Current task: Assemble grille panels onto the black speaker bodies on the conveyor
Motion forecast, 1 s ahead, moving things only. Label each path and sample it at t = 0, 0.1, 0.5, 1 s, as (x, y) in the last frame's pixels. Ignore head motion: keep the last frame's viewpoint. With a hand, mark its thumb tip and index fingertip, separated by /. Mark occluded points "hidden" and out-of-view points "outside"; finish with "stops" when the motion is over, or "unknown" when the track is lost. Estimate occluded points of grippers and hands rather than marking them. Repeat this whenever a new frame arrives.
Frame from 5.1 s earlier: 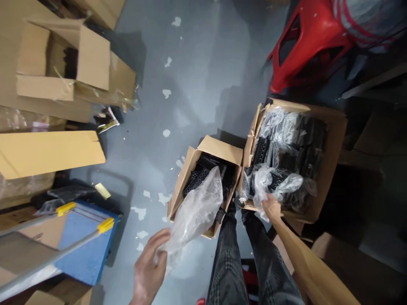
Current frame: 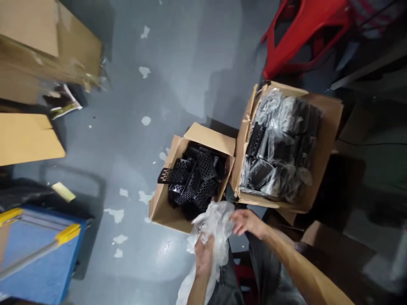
clear plastic bag: (209, 241) (211, 239) (215, 249) (211, 235)
plastic-wrapped black grille panel: (261, 175) (261, 175) (274, 175) (273, 204)
left hand: (214, 235)/(211, 234) (217, 239)/(213, 237) (223, 246)/(221, 255) (247, 218)/(242, 222)
right hand: (232, 213)/(234, 217) (246, 195)/(248, 199) (285, 177)/(283, 179) (279, 194)/(278, 193)

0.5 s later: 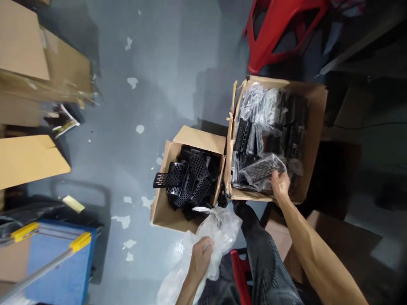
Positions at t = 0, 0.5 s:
clear plastic bag: (207, 246) (197, 233)
plastic-wrapped black grille panel: (262, 169) (253, 199)
left hand: (214, 243)/(212, 251) (231, 214)/(228, 218)
right hand: (274, 170)/(273, 172) (263, 188)/(264, 187)

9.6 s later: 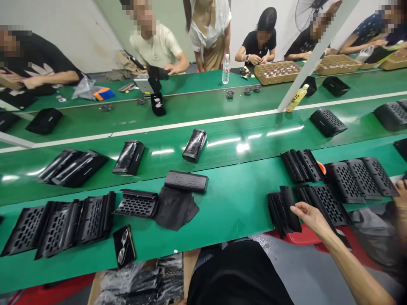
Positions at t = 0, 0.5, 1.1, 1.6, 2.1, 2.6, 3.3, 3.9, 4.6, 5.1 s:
black perforated grille panel: (289, 209) (226, 210) (224, 214) (224, 214) (232, 204) (231, 210) (223, 214) (221, 211) (221, 209) (221, 205)
black mesh fabric sheet: hidden hidden (170, 212) (195, 233) (231, 213) (231, 212) (223, 216) (221, 213) (222, 210) (221, 207)
right hand: (293, 207)/(295, 212) (225, 220)/(228, 221) (175, 219)/(177, 221) (204, 223)/(203, 231) (240, 210)/(243, 214) (246, 205)/(246, 205) (241, 206)/(241, 200) (243, 200)/(241, 196) (242, 199)/(242, 194) (240, 194)/(240, 193)

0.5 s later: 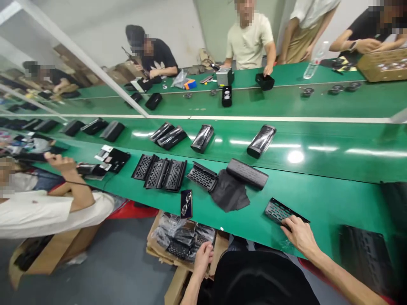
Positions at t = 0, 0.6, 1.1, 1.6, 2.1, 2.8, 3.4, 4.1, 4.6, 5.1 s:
black perforated grille panel: (284, 214) (282, 217) (282, 217) (293, 212) (288, 217) (295, 217) (297, 213) (298, 211) (296, 207) (293, 205)
black mesh fabric sheet: hidden (227, 191) (250, 219) (289, 220) (287, 219) (293, 219) (296, 215) (297, 213) (295, 209) (293, 207)
left hand: (215, 242)/(213, 244) (217, 198)/(219, 198) (247, 210)/(249, 210) (278, 208)/(280, 206) (274, 202)/(273, 198) (272, 196)/(266, 194) (271, 196)/(267, 188) (270, 195)/(268, 186) (269, 195)/(265, 187) (268, 194)/(264, 186)
right hand: (280, 224)/(282, 226) (230, 199)/(230, 202) (266, 215)/(258, 222) (303, 222)/(304, 228) (309, 220)/(307, 219) (322, 219)/(317, 212) (329, 213)/(320, 208) (329, 213)/(322, 206) (326, 206)/(318, 204) (322, 203)/(316, 202)

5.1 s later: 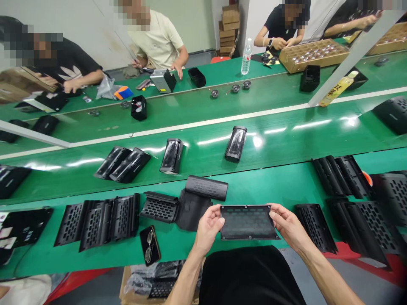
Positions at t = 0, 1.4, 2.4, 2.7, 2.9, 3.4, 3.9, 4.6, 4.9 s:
black perforated grille panel: (248, 222) (192, 194) (217, 217) (221, 218) (224, 215) hidden hidden hidden hidden
black mesh fabric sheet: (248, 224) (192, 195) hidden hidden hidden hidden hidden hidden hidden
black speaker body: (236, 144) hidden (225, 208) (229, 209) (233, 204) (232, 189) (238, 197) (245, 182) (241, 201)
left hand: (223, 219)/(221, 207) (178, 184)/(202, 183) (195, 213)/(218, 191) (197, 212)/(223, 192) (204, 207)/(226, 190) (206, 196)/(205, 173) (200, 220)/(192, 165) (210, 209)/(215, 183) (216, 227)/(204, 182)

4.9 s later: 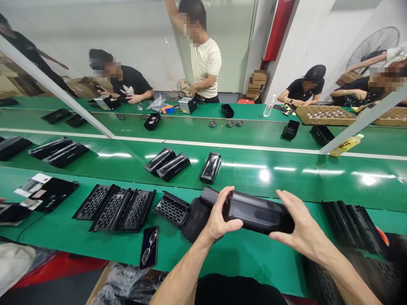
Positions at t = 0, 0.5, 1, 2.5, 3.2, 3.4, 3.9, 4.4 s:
black perforated grille panel: hidden hidden (262, 211) (279, 169) stops
black speaker body: (259, 213) (261, 213) (262, 216) (279, 169) stops
black perforated grille panel: (318, 280) (318, 280) (318, 280) (328, 267) (268, 241) (257, 242) (255, 243) (262, 243)
black mesh fabric sheet: hidden hidden hidden (204, 222) (204, 222) (204, 223) (225, 256) (260, 245)
left hand: (242, 223)/(233, 188) (237, 210)/(232, 186) (243, 199)/(237, 185) (235, 220)/(230, 222) (201, 231)/(198, 232) (200, 235)/(201, 236) (221, 247)/(218, 251) (246, 229)/(244, 231)
right hand: (270, 230)/(274, 193) (284, 223)/(288, 204) (285, 221)/(283, 206) (321, 247)/(327, 258) (269, 252)/(268, 252) (251, 252)/(250, 251) (231, 261)/(228, 248) unknown

